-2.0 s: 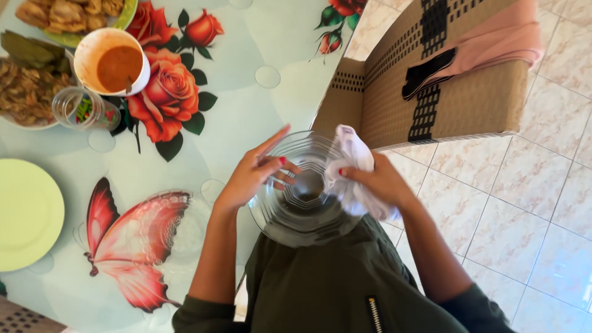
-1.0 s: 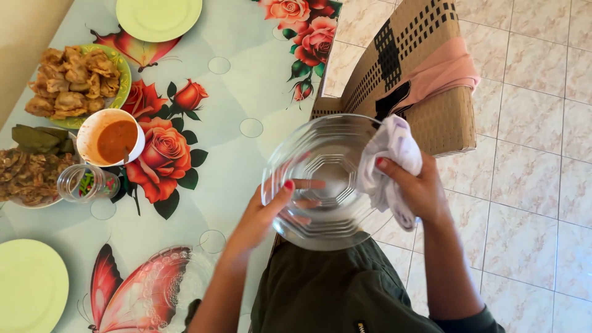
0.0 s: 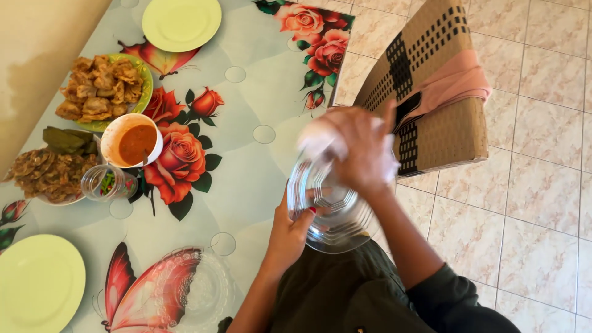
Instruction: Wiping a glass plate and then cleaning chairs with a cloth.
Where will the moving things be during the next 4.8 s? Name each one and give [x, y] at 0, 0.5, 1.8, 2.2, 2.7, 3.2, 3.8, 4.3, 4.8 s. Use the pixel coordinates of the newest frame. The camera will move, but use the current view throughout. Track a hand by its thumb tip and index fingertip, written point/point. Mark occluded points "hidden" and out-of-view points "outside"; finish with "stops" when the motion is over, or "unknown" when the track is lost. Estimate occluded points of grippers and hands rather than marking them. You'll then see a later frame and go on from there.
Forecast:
clear faceted glass plate: [331, 194] [333, 193] [295, 170] [294, 166] [299, 174] [321, 187] [354, 227] [452, 251] [586, 284]
white wiping cloth: [338, 146] [347, 133] [365, 144] [307, 161] [294, 168] [335, 149] [435, 197] [582, 271] outside
left hand: [311, 210]/[307, 174] [315, 209]/[318, 179] [226, 180]/[257, 189] [265, 191]/[282, 193] [261, 200]/[276, 201] [307, 201]/[315, 203] [349, 229]/[354, 220] [447, 254]/[453, 252] [552, 292]/[532, 294]
right hand: [322, 144]/[322, 118] [325, 164]/[314, 129] [350, 144]/[357, 121] [322, 170]/[314, 144] [316, 177]/[305, 159] [330, 160]/[332, 136] [361, 198]/[371, 195] [473, 245]/[469, 230] outside

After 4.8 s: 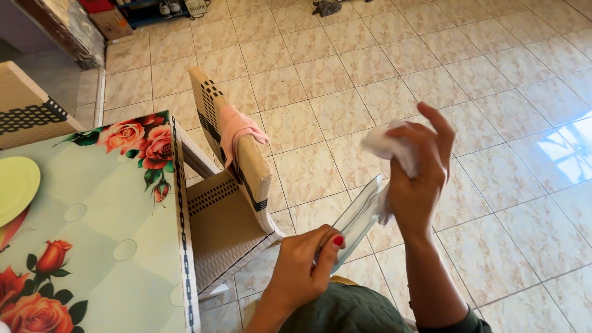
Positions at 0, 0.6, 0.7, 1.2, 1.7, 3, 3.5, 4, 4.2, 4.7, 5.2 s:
clear faceted glass plate: [356, 217] [390, 238] [404, 222] [390, 251] [382, 257] [390, 191] [398, 220] [380, 208] [371, 209] [229, 209] [97, 309]
white wiping cloth: [390, 150] [452, 185] [435, 201] [447, 195] [443, 200] [424, 177] [431, 171] [418, 183] [400, 157] [256, 227] [159, 258]
left hand: [338, 238]/[337, 246] [381, 230]/[382, 234] [385, 230]/[385, 237] [384, 234]/[387, 234] [380, 238]/[379, 242] [362, 214]/[370, 221] [383, 237]/[383, 235] [356, 226]/[358, 230] [351, 234]/[356, 238] [183, 275]/[215, 264] outside
right hand: [397, 153]/[391, 134] [388, 188]/[389, 202] [421, 168]/[414, 178] [389, 194]/[388, 207] [389, 200]/[386, 207] [422, 203]/[408, 171] [417, 191]/[403, 175] [381, 228]/[363, 199] [393, 171]/[374, 148] [232, 285]/[202, 275] [141, 235]/[123, 220]

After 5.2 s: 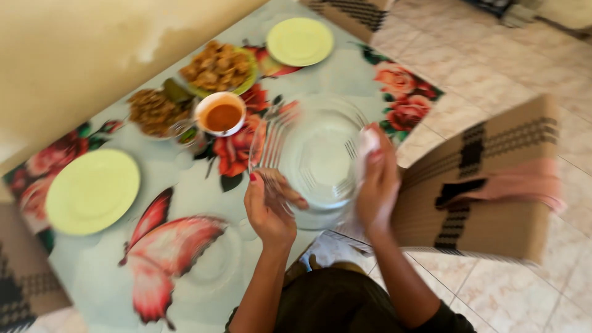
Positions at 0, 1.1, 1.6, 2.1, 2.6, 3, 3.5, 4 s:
clear faceted glass plate: [313, 162] [294, 153] [288, 176] [284, 178] [284, 175] [301, 179] [299, 192] [284, 181]
white wiping cloth: [364, 176] [322, 179] [314, 174] [308, 181] [286, 197] [290, 189] [293, 172] [328, 177]
left hand: [250, 176]/[280, 182] [261, 170]/[261, 159] [253, 180]/[270, 160] [246, 193]/[257, 171] [246, 193]/[255, 172] [262, 196]/[270, 176] [256, 200]/[269, 182] [234, 189]/[249, 165]
right hand: [378, 151]/[375, 129] [319, 190]/[315, 172] [310, 179]/[313, 155] [310, 200]/[289, 177] [296, 213]/[284, 190] [285, 216]/[279, 179] [280, 187]/[279, 150] [321, 171]/[329, 146]

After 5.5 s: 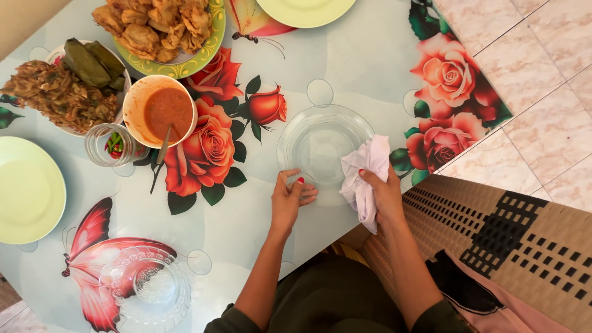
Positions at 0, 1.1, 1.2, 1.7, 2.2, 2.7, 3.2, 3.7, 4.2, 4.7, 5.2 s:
clear faceted glass plate: [327, 154] [309, 137] stops
white wiping cloth: [364, 176] [326, 213] [329, 227] [429, 324] outside outside outside outside outside outside outside
pink cloth with black end: [486, 301] [486, 301] [486, 301] [486, 301] [486, 301] [481, 309] outside outside outside outside outside
left hand: [299, 179]/[300, 172] [292, 210]/[278, 186] [308, 229]/[304, 203] [389, 324]/[406, 297] outside outside outside outside outside outside outside
right hand: [363, 171]/[370, 154] [323, 216]/[337, 202] [320, 230]/[332, 215] [413, 332]/[441, 324] outside outside/[495, 314] outside outside outside outside outside

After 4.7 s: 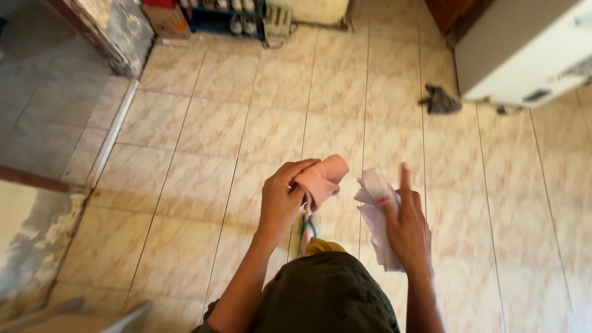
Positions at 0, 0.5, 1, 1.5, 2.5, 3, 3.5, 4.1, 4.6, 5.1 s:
white wiping cloth: [379, 215] [312, 95] outside outside outside outside [186, 87] outside outside outside
pink cloth with black end: [320, 181] [261, 37] outside outside outside hidden hidden hidden hidden hidden
left hand: [301, 183]/[315, 161] [247, 52]/[250, 31] outside outside outside outside [243, 17]/[224, 34] outside unknown
right hand: [386, 197]/[405, 168] [296, 91]/[277, 67] outside outside outside outside [184, 71]/[163, 96] outside outside unknown

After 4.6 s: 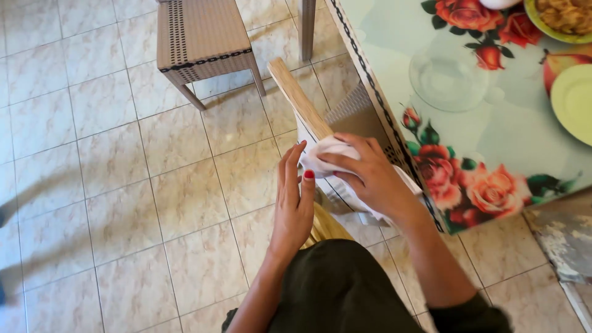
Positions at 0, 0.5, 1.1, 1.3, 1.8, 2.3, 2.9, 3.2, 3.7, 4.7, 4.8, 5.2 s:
white wiping cloth: [333, 162] [279, 88] [267, 79] [300, 115] [295, 108] [312, 100] [318, 117] [379, 161] [343, 144] [366, 98] [351, 129] [326, 157]
left hand: [310, 173]/[304, 145] [269, 72]/[254, 50] [269, 52]/[260, 31] [261, 45]/[254, 26] [315, 40]/[328, 23] [320, 74]/[342, 69] [305, 96]/[326, 86] [302, 105]/[317, 94] [301, 130]/[341, 111] [353, 99]/[369, 105] [340, 115]/[354, 122] [316, 146]/[325, 159]
right hand: [340, 176]/[322, 156] [274, 89]/[265, 69] [271, 81]/[275, 69] [296, 115]/[301, 110] [292, 118]/[304, 106] [299, 97]/[314, 97] [317, 121]/[327, 121] [388, 165]/[391, 172] [339, 155]/[335, 157] [335, 104]/[357, 99] [331, 110]/[353, 109] [333, 108]/[345, 101]

